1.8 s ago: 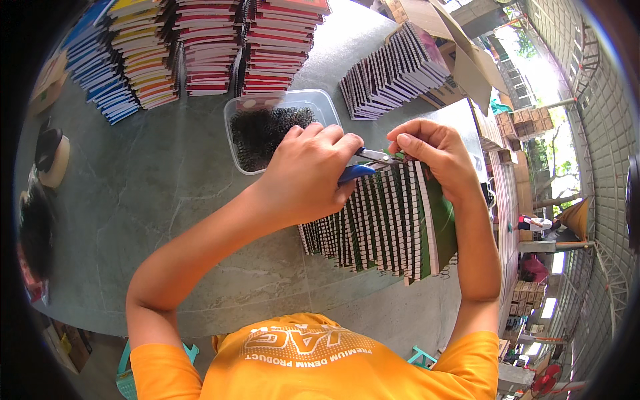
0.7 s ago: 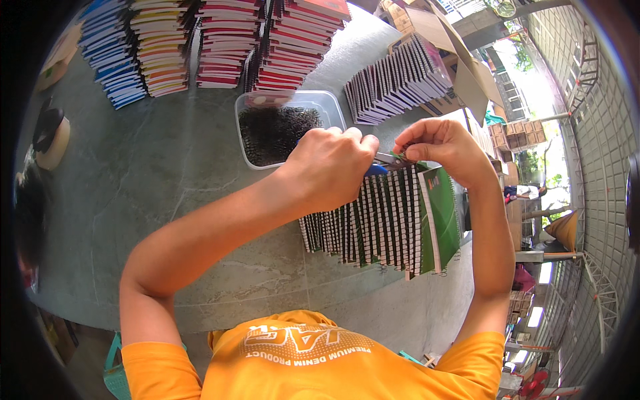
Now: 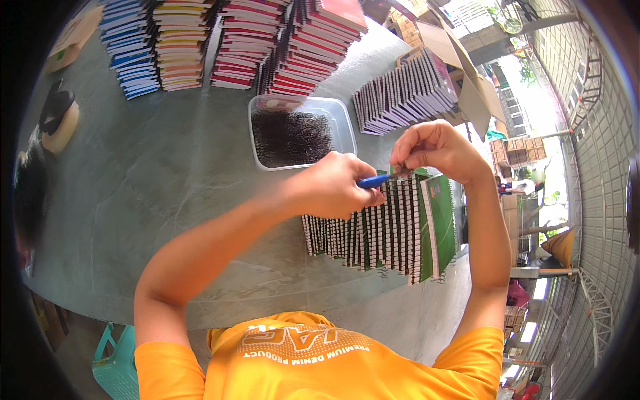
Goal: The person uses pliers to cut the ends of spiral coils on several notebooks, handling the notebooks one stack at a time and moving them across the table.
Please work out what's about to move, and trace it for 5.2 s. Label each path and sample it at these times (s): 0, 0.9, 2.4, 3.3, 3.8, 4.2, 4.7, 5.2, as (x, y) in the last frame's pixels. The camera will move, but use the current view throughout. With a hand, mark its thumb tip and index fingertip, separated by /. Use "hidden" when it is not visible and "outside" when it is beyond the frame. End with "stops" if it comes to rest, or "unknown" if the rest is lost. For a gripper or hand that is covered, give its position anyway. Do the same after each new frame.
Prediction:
blue-handled cutting pliers: (374, 181) (258, 234) (285, 231) (282, 227) (287, 227) (288, 226) (293, 204) (270, 232)
left hand: (378, 201)/(365, 201) (270, 206)/(272, 217) (292, 205)/(290, 222) (293, 201)/(287, 215) (298, 202)/(293, 213) (300, 200)/(295, 215) (293, 208)/(283, 197) (285, 213)/(279, 224)
right hand: (406, 168)/(401, 160) (410, 188)/(413, 162) (414, 189)/(411, 164) (415, 189)/(411, 162) (416, 190)/(413, 162) (416, 191)/(412, 164) (450, 205)/(433, 170) outside

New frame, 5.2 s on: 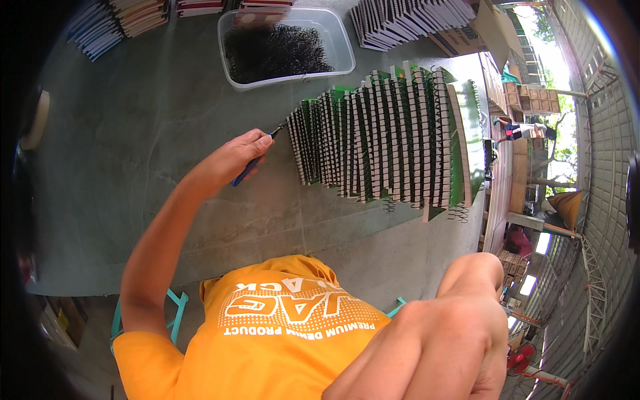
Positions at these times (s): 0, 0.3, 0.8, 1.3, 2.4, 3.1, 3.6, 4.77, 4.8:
blue-handled cutting pliers: (254, 162) (266, 145) (265, 155) (288, 147) (291, 151) (296, 151) (280, 158) (302, 139) (300, 140)
left hand: (270, 137)/(265, 152) (269, 120)/(283, 134) (290, 119)/(289, 135) (295, 113)/(299, 135) (300, 120)/(303, 145) (301, 115)/(306, 142) (308, 122)/(303, 141) (309, 107)/(318, 137) (306, 106)/(317, 137)
right hand: outside outside (476, 84)/(450, 80) (463, 100)/(449, 81) stops

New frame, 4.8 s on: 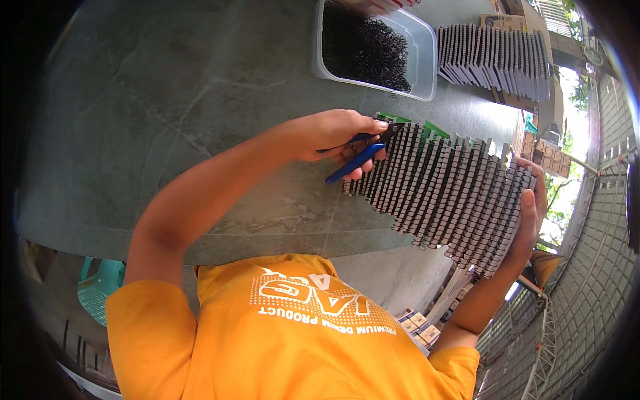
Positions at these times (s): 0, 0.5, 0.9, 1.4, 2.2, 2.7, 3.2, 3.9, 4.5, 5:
blue-handled cutting pliers: (362, 152) (384, 135) (367, 159) (369, 154) (374, 164) (367, 157) (406, 141) (362, 163) (395, 161) (402, 145)
left hand: (383, 121)/(379, 154) (389, 142)/(364, 138) (391, 125)/(378, 156) (397, 123)/(379, 154) (397, 133)/(383, 164) (407, 142)/(377, 159) (422, 145)/(384, 137) (420, 141)/(388, 154) (426, 131)/(408, 167) (411, 161)/(383, 145)
right hand: (529, 194)/(517, 163) (527, 190)/(518, 161) (529, 190)/(517, 162) (526, 190)/(515, 163) (527, 190)/(515, 163) (526, 193)/(516, 163) (526, 193)/(514, 166) (526, 196)/(516, 165) (526, 198)/(516, 166) (544, 195)/(523, 160)

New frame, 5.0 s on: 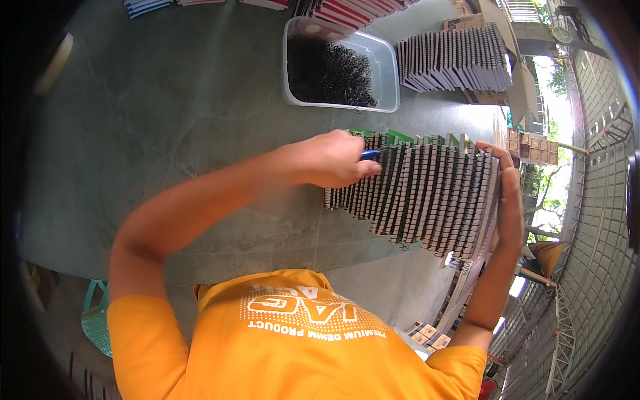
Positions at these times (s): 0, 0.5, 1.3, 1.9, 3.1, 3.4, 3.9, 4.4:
blue-handled cutting pliers: (370, 154) (414, 127) (372, 178) (372, 174) (364, 174) (383, 167) (386, 165) (383, 176)
left hand: (379, 167)/(354, 157) (413, 170)/(408, 135) (393, 151)/(383, 186) (394, 141)/(376, 176) (398, 155)/(371, 175) (409, 138)/(397, 175) (407, 133)/(401, 176) (414, 146)/(388, 179)
right hand: (511, 173)/(489, 148) (510, 190)/(477, 169) (501, 166)/(483, 147) (497, 168)/(482, 151) (493, 168)/(482, 153) stops

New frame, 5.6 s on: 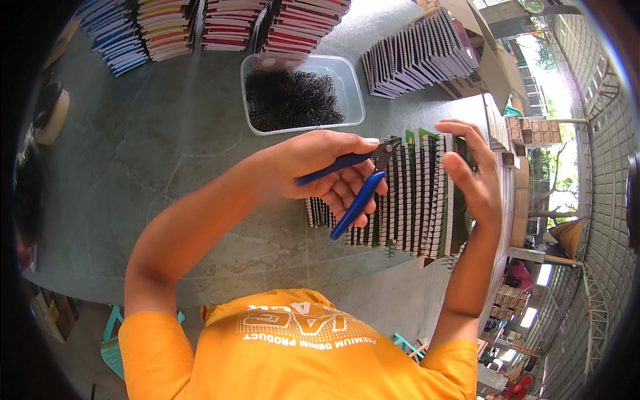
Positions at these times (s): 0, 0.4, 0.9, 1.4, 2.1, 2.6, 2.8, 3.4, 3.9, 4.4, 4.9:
blue-handled cutting pliers: (360, 180) (360, 182) (350, 188) (368, 185) (375, 177) (364, 177) (384, 187) (400, 159) (410, 152) (274, 169) (199, 196)
left hand: (370, 142)/(376, 190) (369, 146)/(379, 197) (378, 155)/(360, 187) (379, 145)/(385, 197) (389, 141)/(389, 189) (401, 154)/(372, 180) (412, 148)/(400, 199) (422, 172)/(385, 180) (415, 161)/(380, 178) (271, 188)/(262, 163) (255, 214)/(248, 185)
right hand: (442, 159)/(443, 132) (441, 205)/(472, 135) (435, 203)/(467, 134) (434, 203)/(466, 136) (422, 174)/(441, 140) (432, 167)/(442, 144) (430, 172)/(442, 146) (432, 175)/(443, 148) (430, 173)/(441, 150) (444, 154)/(443, 128) unknown

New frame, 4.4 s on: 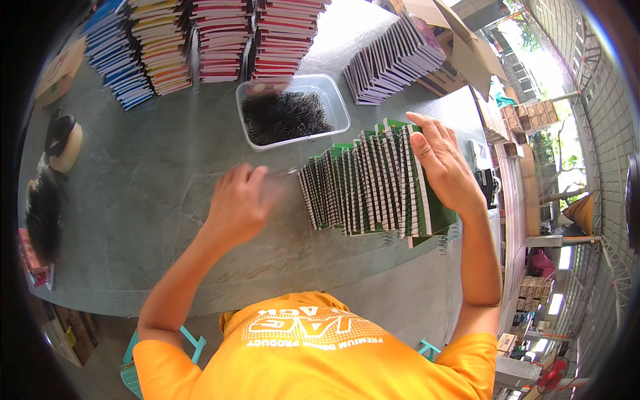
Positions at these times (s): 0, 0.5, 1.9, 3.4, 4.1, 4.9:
blue-handled cutting pliers: (275, 180) (212, 213) stops
stack of green spiral notebooks: (378, 186) (378, 186) (377, 176) (371, 162) (392, 169) (385, 168)
left hand: (273, 194)/(263, 174) (262, 221)/(253, 196) (316, 217)/(314, 214) (354, 135)/(327, 107) (434, 148)/(414, 119) outside

